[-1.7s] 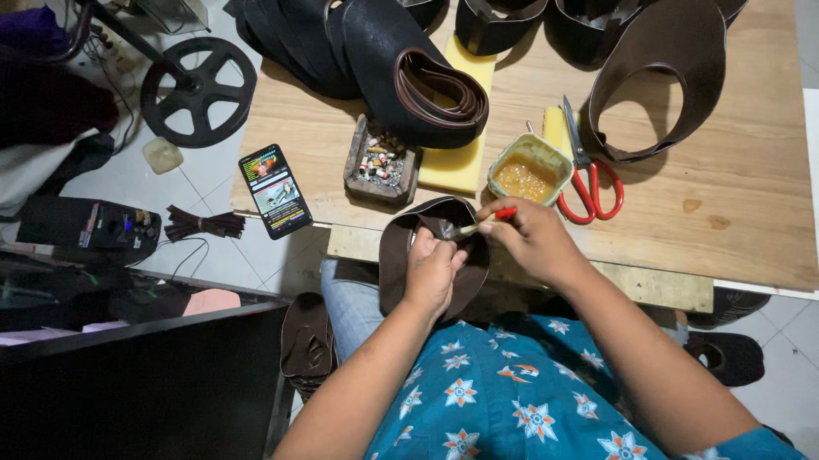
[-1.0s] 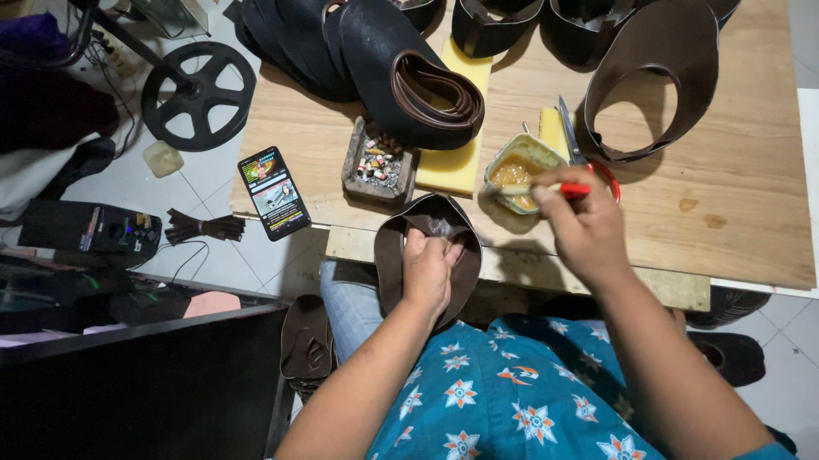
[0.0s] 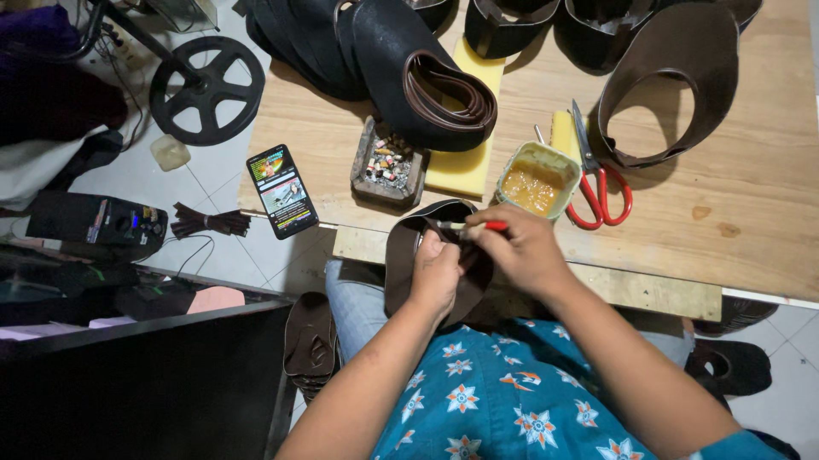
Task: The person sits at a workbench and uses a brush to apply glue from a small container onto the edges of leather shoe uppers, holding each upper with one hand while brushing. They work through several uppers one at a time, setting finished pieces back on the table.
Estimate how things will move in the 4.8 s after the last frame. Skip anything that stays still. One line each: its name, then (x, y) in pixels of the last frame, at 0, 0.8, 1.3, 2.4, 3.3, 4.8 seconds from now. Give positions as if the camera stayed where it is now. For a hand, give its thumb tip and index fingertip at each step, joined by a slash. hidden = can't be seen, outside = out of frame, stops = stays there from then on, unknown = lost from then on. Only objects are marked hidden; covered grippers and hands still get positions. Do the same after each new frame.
red-handled glue brush: (471, 226) (481, 221) (473, 232) (500, 230) (498, 235) (485, 223)
left hand: (460, 240)/(459, 227) (462, 247)/(462, 222) (459, 244)/(460, 230) (458, 229)/(459, 221) (458, 232)/(456, 224) (458, 240)/(470, 251)
right hand: (477, 234)/(474, 222) (483, 228)/(484, 219) (479, 238)/(476, 228) (500, 238)/(499, 222) (498, 245)/(501, 233) (482, 230)/(473, 202)

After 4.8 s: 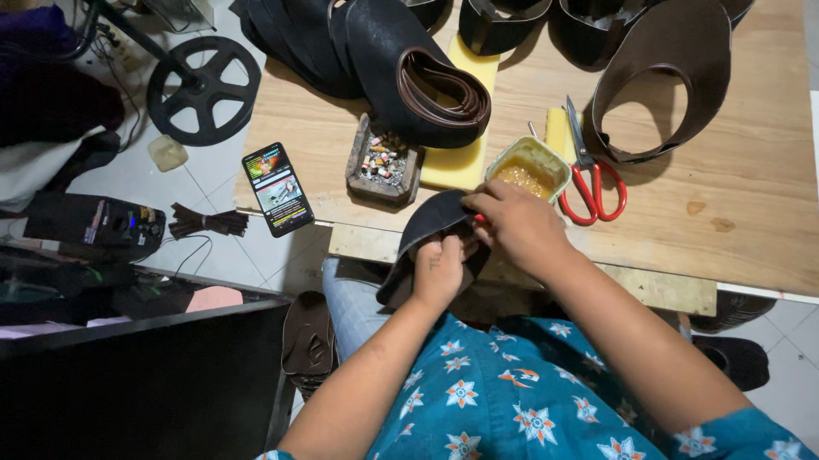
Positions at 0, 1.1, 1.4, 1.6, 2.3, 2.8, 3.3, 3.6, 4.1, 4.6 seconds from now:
red-handled glue brush: (480, 220) (531, 275) (494, 263) (494, 250) (538, 173) (594, 168) (469, 271) (498, 263) (488, 285) (480, 300)
black and brown leather shoe upper: (433, 243) (472, 166) (479, 178) (470, 191) (430, 177) (438, 175) (484, 186) (478, 198) (474, 200) (472, 204)
left hand: (455, 237)/(466, 248) (462, 269)/(445, 239) (471, 282)/(458, 248) (446, 280)/(434, 239) (399, 263)/(404, 241) (401, 252)/(397, 229) (428, 257)/(413, 229) (427, 257)/(411, 231) (423, 252)/(404, 239) (429, 246)/(406, 235)
right hand: (477, 226)/(468, 199) (500, 278)/(500, 261) (490, 275)/(473, 235) (485, 259)/(470, 218) (529, 186)/(534, 168) (582, 167)/(584, 158) (454, 285)/(458, 266) (493, 273)/(490, 264) (484, 297)/(484, 286) (478, 313)/(466, 297)

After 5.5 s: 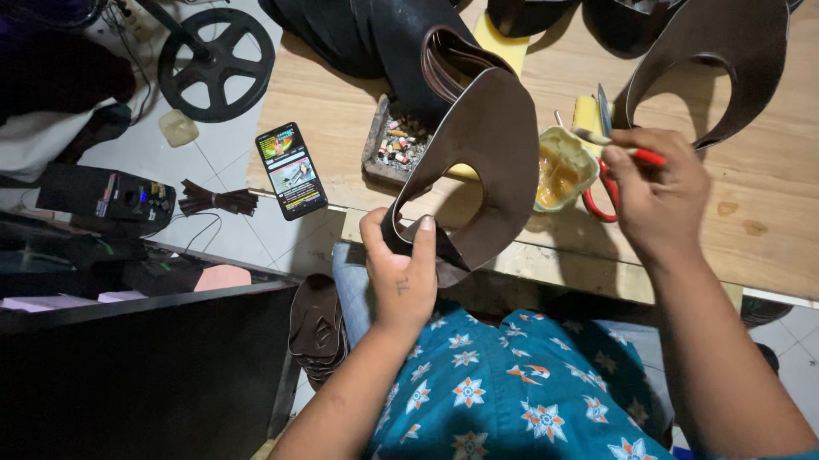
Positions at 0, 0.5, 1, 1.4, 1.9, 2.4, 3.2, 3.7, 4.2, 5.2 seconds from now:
red-handled glue brush: (621, 147) (492, 270) (507, 279) (651, 226) (565, 178) (629, 207) (499, 255) (500, 288) (509, 296) (502, 277)
black and brown leather shoe upper: (471, 172) (489, 178) (491, 174) (437, 156) (426, 148) (436, 142) (489, 167) (472, 165) (460, 165) (499, 175)
left hand: (428, 224)/(399, 213) (448, 225)/(416, 212) (448, 234)/(419, 218) (409, 225)/(396, 213) (399, 230)/(393, 205) (413, 226)/(416, 204) (424, 238)/(443, 219) (416, 237)/(434, 218) (416, 236)/(416, 217) (432, 247)/(445, 230)
right hand: (616, 154)/(618, 141) (480, 284)/(482, 264) (502, 296)/(508, 277) (611, 229)/(609, 221) (556, 184)/(563, 174) (613, 209)/(616, 200) (509, 264)/(500, 251) (502, 302)/(508, 288) (503, 311)/(511, 294) (501, 284)/(500, 272)

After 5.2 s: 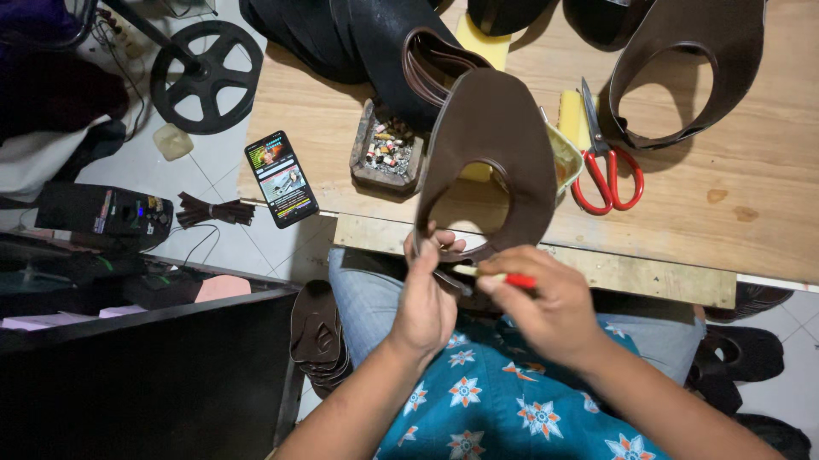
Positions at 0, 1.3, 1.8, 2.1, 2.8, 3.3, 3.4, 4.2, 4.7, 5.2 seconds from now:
red-handled glue brush: (493, 275) (515, 257) (508, 287) (510, 284) (565, 279) (643, 258) (638, 251) outside outside (651, 266)
black and brown leather shoe upper: (486, 172) (485, 178) (487, 169) (475, 170) (481, 181) (521, 187) (523, 188) (804, 115) (800, 104) (789, 117)
left hand: (423, 248)/(436, 230) (435, 246)/(466, 230) (422, 250)/(435, 221) (430, 244)/(446, 235) (425, 244)/(440, 237) (481, 272)/(475, 245) (489, 278)/(478, 243) (461, 278)/(440, 222) (461, 292)/(446, 224) (460, 276)/(446, 225)
right hand: (493, 282)/(491, 269) (517, 271)/(518, 255) (513, 301)/(509, 287) (515, 300)/(510, 285) (587, 276)/(578, 274) (624, 255)/(611, 231) (607, 256)/(602, 226) outside (796, 162)/outside (627, 263)/(633, 268)

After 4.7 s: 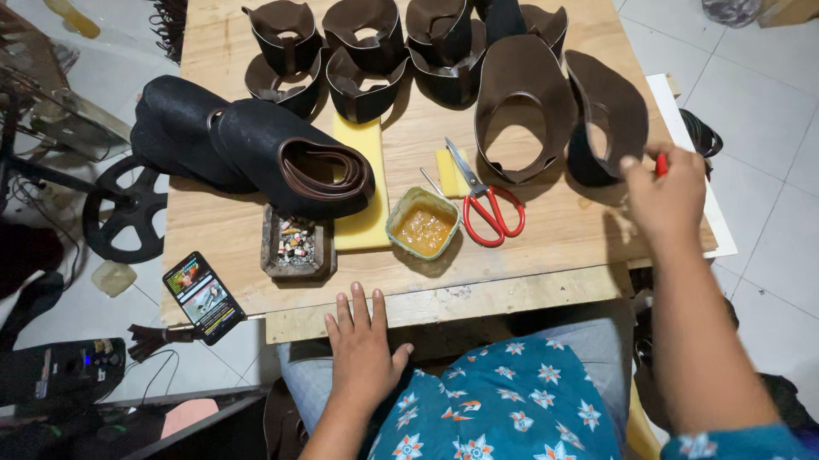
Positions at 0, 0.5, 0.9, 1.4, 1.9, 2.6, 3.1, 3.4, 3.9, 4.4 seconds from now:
red-handled glue brush: (660, 165) (567, 272) (544, 290) (467, 399) (456, 402) (457, 390) (440, 396) (398, 249) (378, 215) (370, 224)
black and brown leather shoe upper: (297, 156) (297, 156) (297, 156) (297, 156) (297, 156) (297, 156) (297, 156) (297, 156) (313, 156) (313, 163)
left hand: (408, 350)/(375, 290) (403, 335)/(375, 290) (409, 328)/(378, 294) (436, 345)/(466, 350) (432, 335)/(442, 335) (396, 303)/(407, 292) (401, 284)/(415, 303) (396, 311)/(408, 328) (405, 323)/(417, 349) (395, 309)/(403, 337)
right hand: (631, 158)/(655, 145) (546, 275)/(555, 277) (522, 301)/(544, 301) (444, 432)/(452, 413) (428, 411)/(437, 393) (459, 381)/(424, 347) (443, 393)/(410, 357) (406, 239)/(379, 215) (383, 210)/(378, 199) (366, 229)/(360, 212)

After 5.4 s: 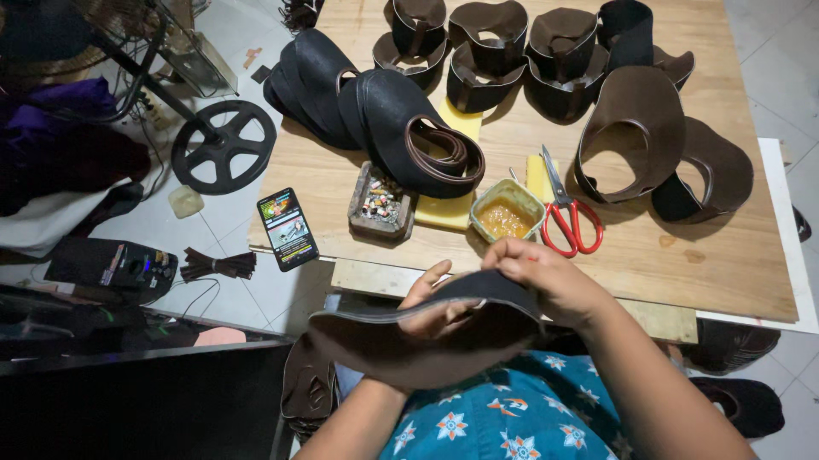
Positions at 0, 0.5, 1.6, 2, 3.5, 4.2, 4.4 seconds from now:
red-handled glue brush: (499, 271) (519, 304) (510, 294) (497, 297) (516, 222) (483, 276) (470, 272)
black and brown leather shoe upper: (429, 330) (404, 363) (435, 308) (431, 310) (431, 305) (427, 295) (429, 297)
left hand: (445, 300)/(449, 273) (441, 300)/(442, 279) (470, 288)/(479, 287) (458, 278)/(462, 288) (450, 290)/(449, 283) (446, 279)/(438, 276) (444, 279)/(436, 278)
right hand: (506, 267)/(493, 271) (489, 319)/(479, 296) (483, 300)/(489, 277) (477, 294)/(475, 280) (514, 236)/(509, 222) (485, 290)/(483, 273) (463, 281)/(461, 265)

